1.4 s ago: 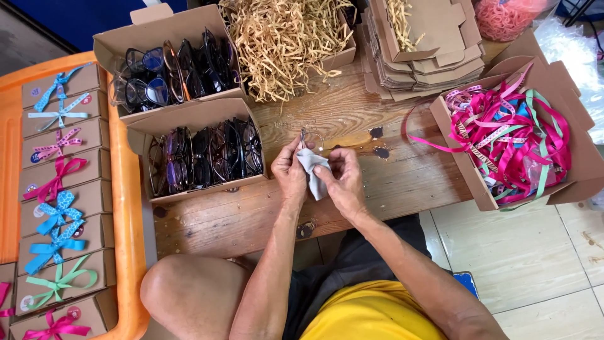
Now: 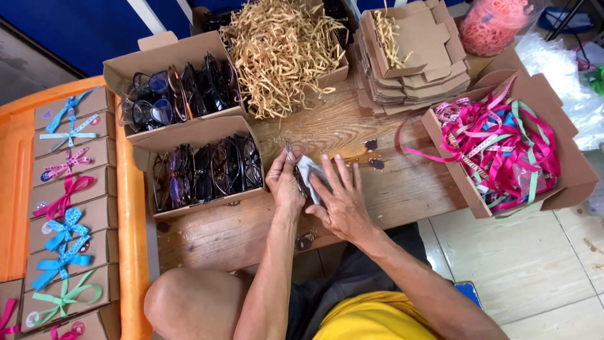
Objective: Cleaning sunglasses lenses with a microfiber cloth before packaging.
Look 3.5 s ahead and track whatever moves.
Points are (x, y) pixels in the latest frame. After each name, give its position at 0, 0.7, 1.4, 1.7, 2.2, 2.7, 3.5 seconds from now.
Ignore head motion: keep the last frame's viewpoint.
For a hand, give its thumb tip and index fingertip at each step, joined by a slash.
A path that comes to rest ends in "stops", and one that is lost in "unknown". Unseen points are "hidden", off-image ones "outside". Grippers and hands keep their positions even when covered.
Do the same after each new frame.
light gray microfiber cloth: (311, 175) (309, 184) (312, 188) (315, 189) (309, 182) (312, 187) (305, 177)
right hand: (306, 209)/(309, 176) (305, 175)/(313, 179) (306, 191)/(317, 184) (311, 188)/(315, 185) (307, 186)/(317, 177) (313, 180)/(310, 179) (302, 178)/(317, 168)

